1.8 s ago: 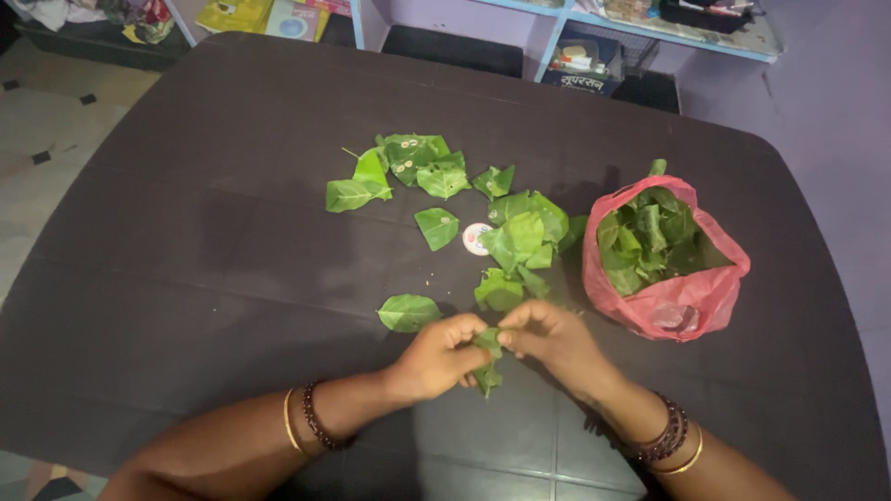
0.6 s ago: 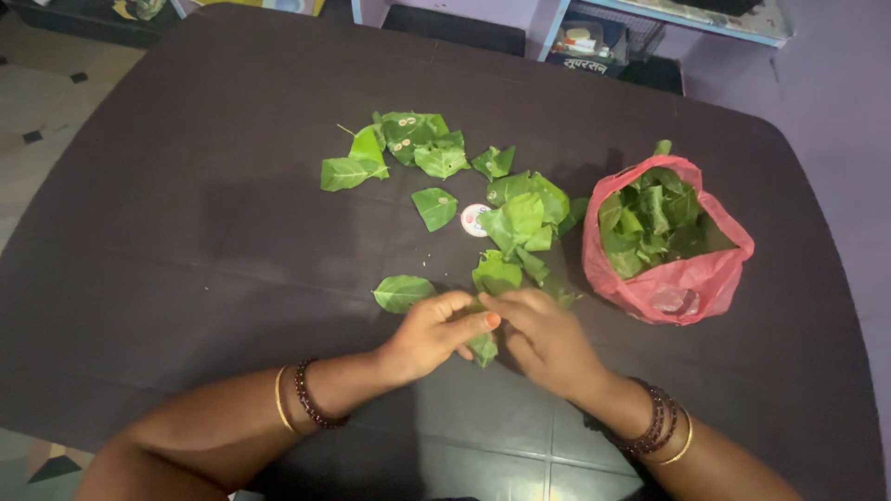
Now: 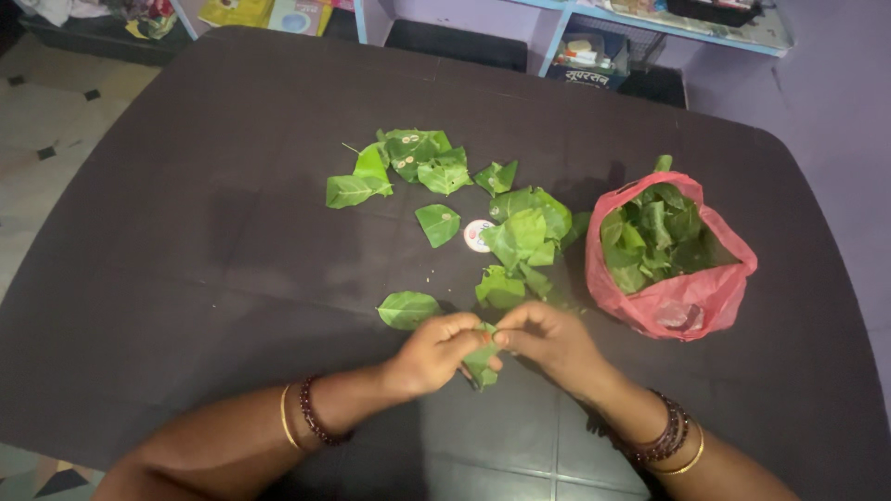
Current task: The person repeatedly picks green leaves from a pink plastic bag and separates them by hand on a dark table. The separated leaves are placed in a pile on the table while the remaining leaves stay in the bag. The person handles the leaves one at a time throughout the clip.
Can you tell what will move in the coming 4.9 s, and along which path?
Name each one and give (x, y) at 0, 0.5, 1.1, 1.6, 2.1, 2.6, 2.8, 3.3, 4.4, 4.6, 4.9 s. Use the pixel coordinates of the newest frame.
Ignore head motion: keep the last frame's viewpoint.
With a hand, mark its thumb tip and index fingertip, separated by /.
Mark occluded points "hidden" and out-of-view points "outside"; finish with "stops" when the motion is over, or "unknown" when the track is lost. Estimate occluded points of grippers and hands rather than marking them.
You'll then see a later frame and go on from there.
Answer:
green leaf: (482, 360) (478, 366) (483, 366) (486, 360) (490, 360) (487, 358) (489, 359) (491, 354) (492, 342) (492, 341) (492, 333)

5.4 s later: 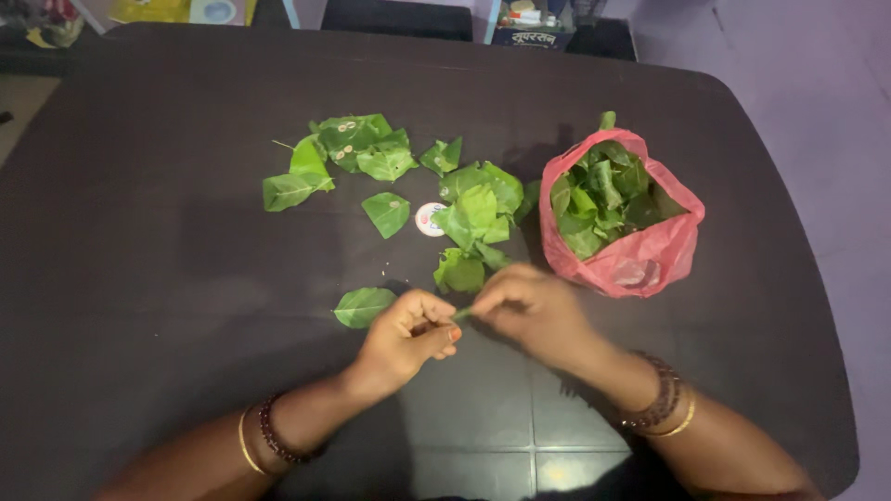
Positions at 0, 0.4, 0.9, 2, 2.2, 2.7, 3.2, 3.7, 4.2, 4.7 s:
oval green leaf: (363, 308) (363, 308) (363, 308) (388, 316) (435, 327) (446, 332) (449, 328) stops
left hand: (450, 332)/(449, 316) (447, 333)/(452, 319) (453, 337)/(457, 329) (379, 317)/(382, 297) (426, 333)/(424, 320) (453, 331)/(447, 326) (453, 313)/(459, 321) stops
right hand: (489, 312)/(485, 306) (662, 186)/(668, 187) (619, 188)/(622, 187) (465, 340)/(452, 319) (463, 338)/(454, 307) (462, 321)/(466, 314) (465, 307)/(467, 299) (465, 314)/(465, 301) (465, 312)/(465, 300) (469, 307)/(463, 290)

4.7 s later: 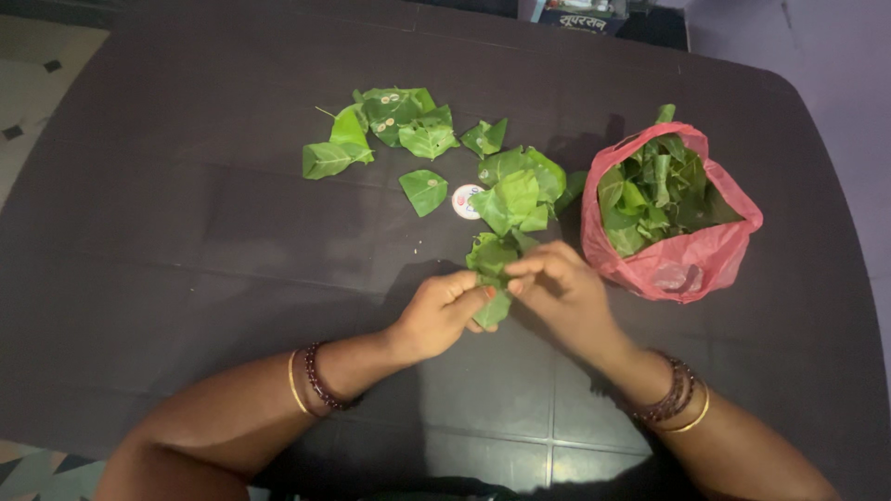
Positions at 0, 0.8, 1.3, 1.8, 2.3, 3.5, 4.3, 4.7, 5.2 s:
left hand: (488, 290)/(500, 298) (497, 292)/(497, 300) (494, 286)/(492, 301) (490, 289)/(494, 297) (491, 286)/(489, 299) (494, 287)/(494, 301) (492, 289)/(495, 298) (491, 296)/(491, 293) (489, 295)/(491, 267)
right hand: (513, 286)/(508, 270) (504, 304)/(504, 287) (506, 294)/(507, 285) (508, 293)/(500, 285) (509, 303)/(506, 290) (510, 292)/(510, 288) (510, 297)/(509, 293) (509, 301)/(503, 291) (610, 250)/(605, 234)

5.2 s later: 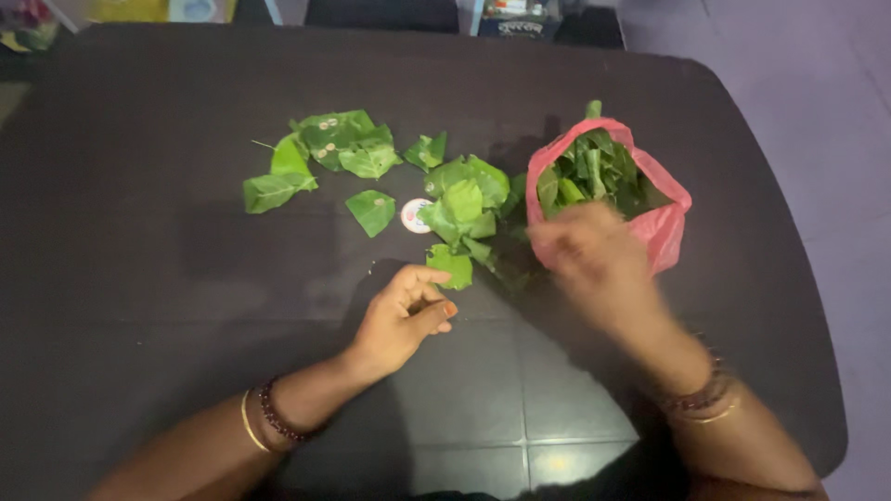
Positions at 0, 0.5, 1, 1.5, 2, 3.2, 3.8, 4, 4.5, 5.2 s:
large green leaf with white spots: (487, 259) (487, 259) (487, 259) (473, 260) (466, 303) (442, 316) (452, 306) (453, 315) (456, 325) (441, 337)
small bright green leaf: (450, 266) (450, 266) (450, 266) (441, 274) (431, 277) (418, 279) stops
left hand: (444, 308)/(443, 281) (443, 311)/(449, 288) (444, 302)/(446, 290) (442, 312)/(448, 298) (443, 311)/(444, 292) (441, 315)/(440, 317) (445, 330)/(449, 298) (455, 325)/(461, 306) (456, 317)/(453, 325) (452, 322)/(452, 316)
right hand: (547, 251)/(540, 236) (631, 192)/(623, 183) (605, 209)/(605, 194) (506, 288)/(506, 275) (494, 301)/(501, 291) (468, 331)/(445, 280) (464, 326)/(470, 341) (462, 316)/(453, 304) (478, 288)/(471, 278) (471, 301)/(463, 292)

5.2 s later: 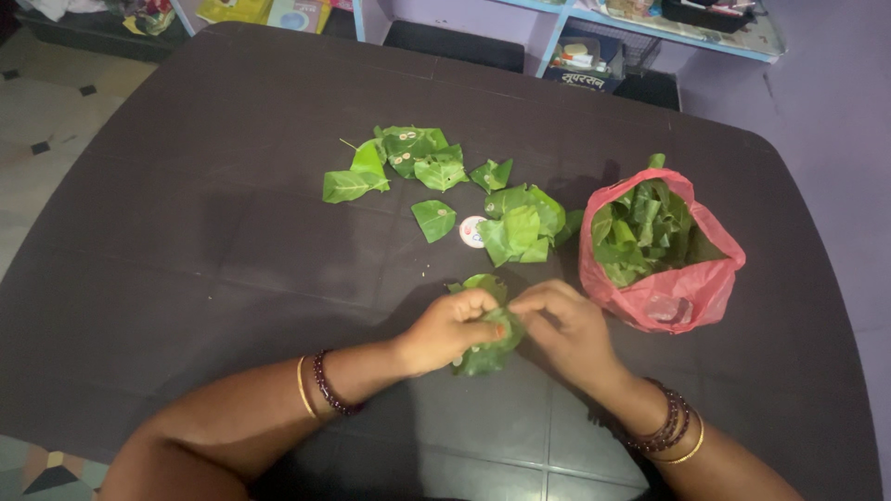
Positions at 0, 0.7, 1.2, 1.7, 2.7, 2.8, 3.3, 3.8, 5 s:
left hand: (501, 333)/(501, 328) (502, 333)/(509, 326) (499, 313)/(500, 332) (492, 304)/(500, 312) (498, 318)/(500, 324) (500, 320)/(499, 324) (503, 332)/(504, 326) (499, 316)/(501, 326) (496, 308)/(498, 311)
right hand: (524, 316)/(518, 306) (516, 319)/(511, 304) (529, 324)/(516, 309) (548, 319)/(534, 276) (519, 314)/(524, 306) (519, 315)/(525, 305) (518, 322)/(518, 312) (518, 342)/(512, 320) (514, 315)/(504, 308)

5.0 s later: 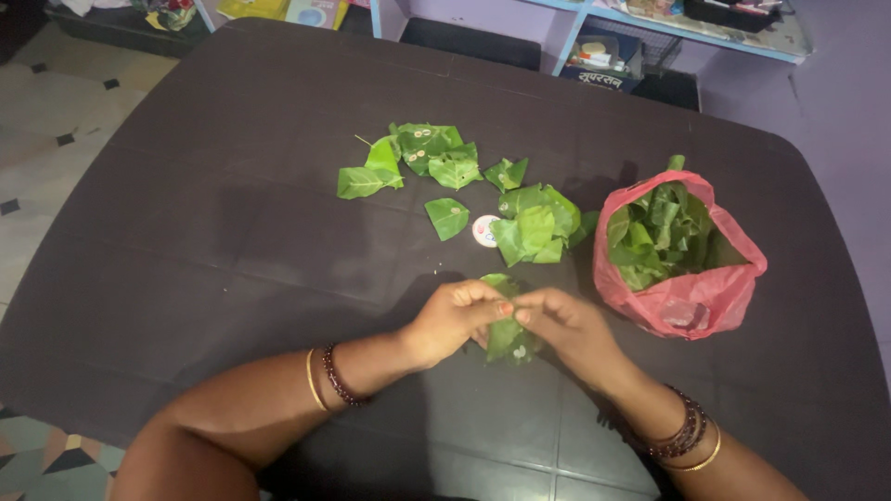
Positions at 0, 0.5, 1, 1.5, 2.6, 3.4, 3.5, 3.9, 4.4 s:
large green leaf with white spots: (510, 335) (507, 335) (516, 330) (524, 327) (511, 321) (528, 310) stops

